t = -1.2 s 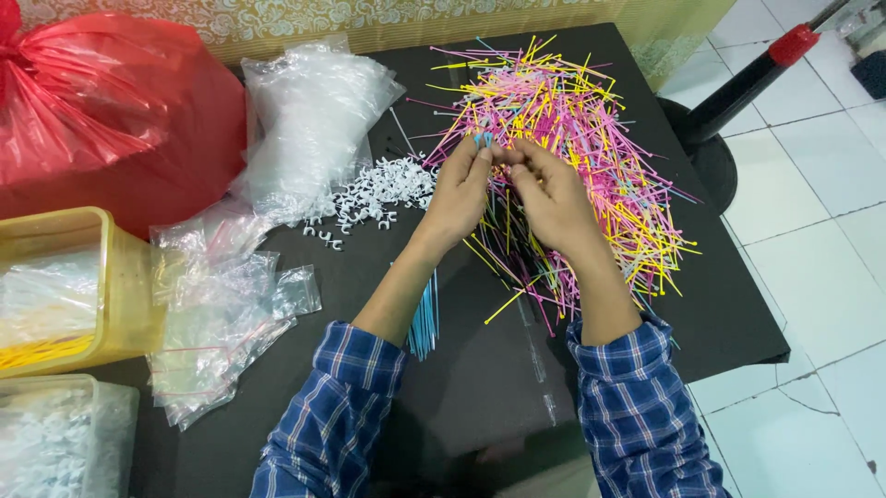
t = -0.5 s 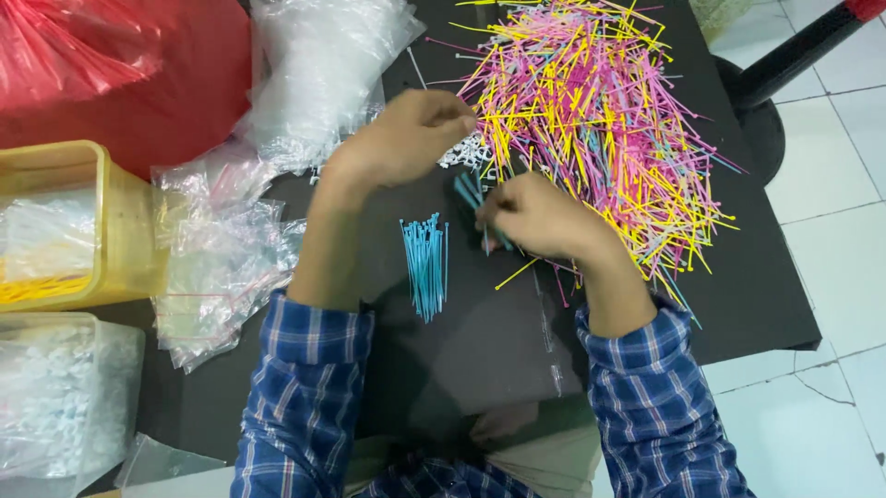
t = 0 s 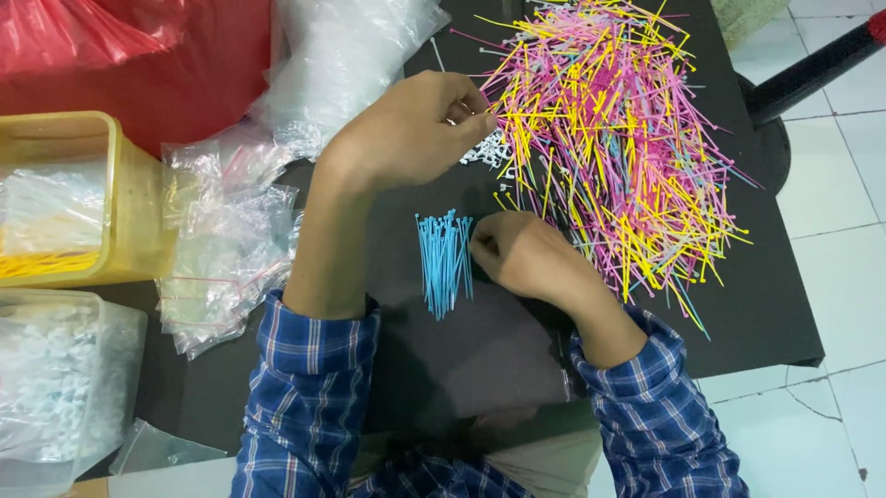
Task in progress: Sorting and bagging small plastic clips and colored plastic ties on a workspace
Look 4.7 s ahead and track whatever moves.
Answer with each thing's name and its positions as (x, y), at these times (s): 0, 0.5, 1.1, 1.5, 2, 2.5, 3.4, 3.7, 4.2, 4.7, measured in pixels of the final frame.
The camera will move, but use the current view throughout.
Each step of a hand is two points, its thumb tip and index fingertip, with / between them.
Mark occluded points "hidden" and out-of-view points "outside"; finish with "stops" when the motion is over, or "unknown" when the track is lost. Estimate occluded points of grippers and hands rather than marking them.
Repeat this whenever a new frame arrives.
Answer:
small bunch of blue plastic ties: hidden hidden hidden hidden hidden hidden (550, 165) (549, 165) (527, 147) (534, 141)
left hand: (494, 115)/(488, 123) (488, 180)/(486, 186) (504, 190)/(513, 192) (504, 190)/(510, 192) (506, 189)/(509, 190) (503, 191)/(503, 190) (544, 144)/(546, 147) (550, 144)/(552, 141) (527, 140)/(531, 143) (533, 141)/(535, 135)
right hand: (474, 243)/(501, 259) (562, 173)/(561, 172) (544, 181)/(540, 177) (560, 167)/(560, 174) (543, 183)/(541, 178) (569, 178)/(565, 180) (555, 179)/(552, 178) (556, 179)/(551, 179) (572, 155)/(573, 147) (561, 155)/(561, 146)

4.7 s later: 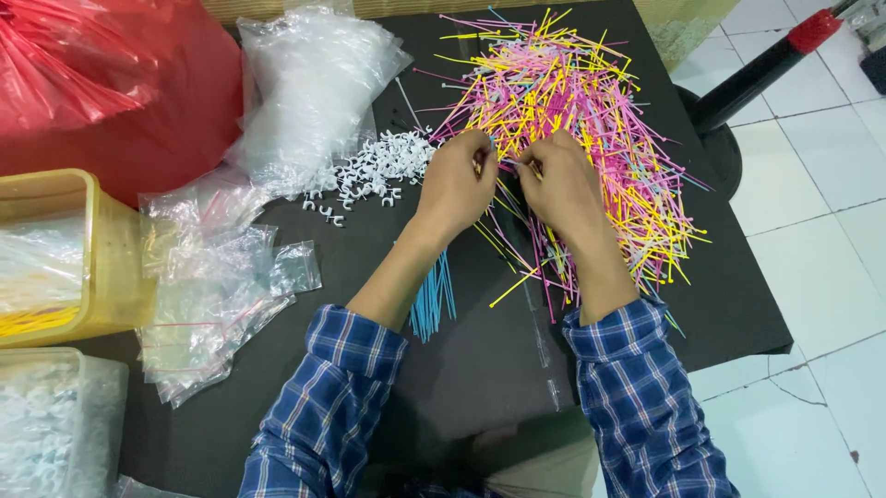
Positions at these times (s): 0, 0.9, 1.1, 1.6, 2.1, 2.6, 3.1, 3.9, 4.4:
small bunch of blue plastic ties: (494, 158) (494, 148) (494, 150) (510, 167) (514, 178) (503, 177) (502, 174) (506, 165) (511, 162)
left hand: (493, 158)/(494, 152) (492, 140)/(496, 142) (491, 140)/(496, 146) (511, 158)/(514, 160) (520, 172)/(531, 165) (506, 166)/(517, 160) stops
right hand: (521, 169)/(520, 161) (520, 202)/(522, 196) (512, 201)/(513, 195) (541, 154)/(538, 146) (539, 155)/(537, 152) (547, 182)/(545, 173) (546, 188)/(548, 186) (526, 178)/(523, 177) (520, 178)/(520, 179)

